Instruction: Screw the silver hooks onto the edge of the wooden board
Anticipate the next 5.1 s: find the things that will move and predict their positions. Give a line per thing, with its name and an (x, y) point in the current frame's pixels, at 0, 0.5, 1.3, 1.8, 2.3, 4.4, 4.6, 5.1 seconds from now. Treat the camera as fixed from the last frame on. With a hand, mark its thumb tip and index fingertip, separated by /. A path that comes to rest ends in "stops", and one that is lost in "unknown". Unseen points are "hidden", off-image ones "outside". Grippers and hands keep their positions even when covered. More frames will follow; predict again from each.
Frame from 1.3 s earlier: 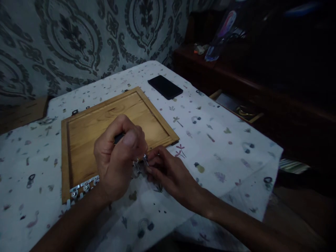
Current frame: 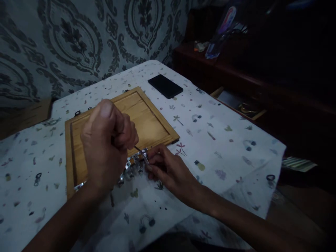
small screwdriver with black and yellow handle: (126, 140) (110, 142) (115, 150) (119, 134) (122, 139) (124, 133) (136, 131) (120, 139)
left hand: (124, 102)/(114, 134) (124, 127)/(124, 147) (127, 140)/(132, 155) (135, 124)/(134, 142) (140, 127)/(135, 147) (143, 121)/(135, 144) (154, 124)/(145, 145) (146, 124)/(125, 154)

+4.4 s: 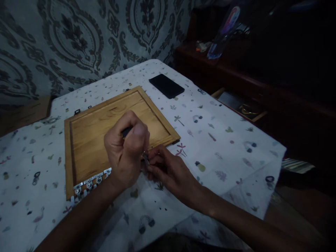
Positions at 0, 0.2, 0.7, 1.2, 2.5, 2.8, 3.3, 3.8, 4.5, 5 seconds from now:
small screwdriver with black and yellow handle: (127, 133) (138, 131) (123, 140) (127, 141) hidden hidden hidden hidden (133, 141) (129, 129)
left hand: (146, 122)/(137, 144) (157, 124)/(147, 146) (150, 125)/(127, 155) (148, 132)/(135, 157) (155, 115)/(154, 126) (153, 117)/(153, 121) (133, 115)/(127, 116) (132, 109)/(131, 117) (148, 128)/(158, 123) (158, 123)/(150, 114)

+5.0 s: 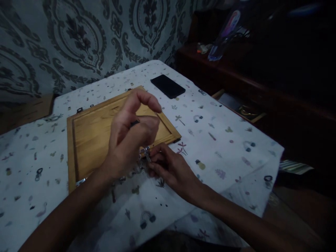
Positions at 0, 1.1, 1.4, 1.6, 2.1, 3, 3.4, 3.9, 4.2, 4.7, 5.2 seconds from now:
small screwdriver with black and yellow handle: (135, 125) hidden hidden hidden hidden (132, 140) (149, 141) (108, 134) (115, 138) (99, 146) (102, 150)
left hand: (162, 119)/(155, 110) (137, 116)/(148, 123) (134, 120)/(150, 131) (135, 122)/(151, 134) (137, 124)/(152, 136) (148, 128)/(147, 122) (167, 140)/(173, 129) (134, 127)/(122, 116) (133, 125)/(136, 125) (141, 148)/(144, 152) (140, 150)/(140, 156)

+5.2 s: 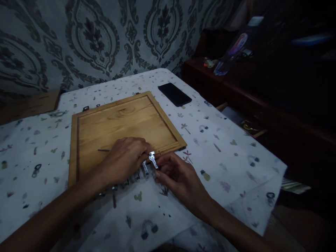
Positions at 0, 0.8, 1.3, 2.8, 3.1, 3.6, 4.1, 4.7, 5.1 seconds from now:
small screwdriver with black and yellow handle: (108, 150) (105, 146) (131, 138) (144, 140) (143, 133) (155, 132) (165, 134) (155, 140) (149, 140)
left hand: (146, 154)/(146, 160) (147, 152)/(146, 156) (146, 105)/(156, 119) (162, 115)/(170, 129) (164, 117)/(170, 121) (173, 116)/(176, 113) (181, 113)/(179, 119) (150, 107)/(159, 124) (141, 111)/(154, 124)
right hand: (156, 171)/(158, 167) (153, 168)/(156, 178) (154, 169)/(156, 179) (154, 168)/(161, 182) stops

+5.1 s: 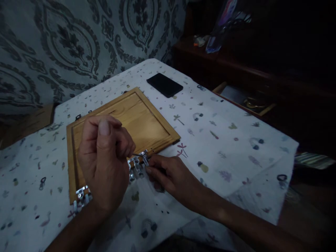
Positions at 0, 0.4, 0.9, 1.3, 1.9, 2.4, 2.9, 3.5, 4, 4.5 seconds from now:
small screwdriver with black and yellow handle: (119, 146) (116, 150) (119, 150) (121, 146) (125, 139) (138, 125) (116, 146) (124, 150) (127, 151) (127, 151)
left hand: (108, 117)/(118, 128) (108, 125)/(115, 130) (106, 123)/(119, 134) (128, 128)/(132, 138) (152, 128)/(155, 123) (168, 127)/(162, 124) (102, 101)/(112, 122) (104, 104)/(122, 129) (107, 113)/(123, 134) (109, 118)/(123, 138)

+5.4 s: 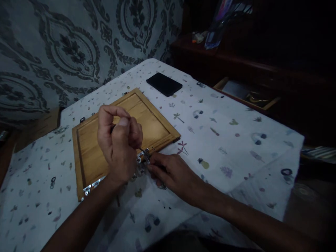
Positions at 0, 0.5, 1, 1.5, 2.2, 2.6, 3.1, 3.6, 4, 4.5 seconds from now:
small screwdriver with black and yellow handle: (116, 130) (128, 130) (119, 149) (126, 153) (128, 144) (137, 137) (116, 146) (123, 147) (121, 146) (125, 145)
left hand: (133, 114)/(129, 121) (149, 123)/(142, 127) (116, 125)/(111, 129) (121, 129)/(118, 134) (148, 131)/(142, 135) (157, 129)/(153, 136) (112, 121)/(104, 126) (121, 126)/(115, 130) (119, 126)/(112, 129) (123, 122)/(118, 129)

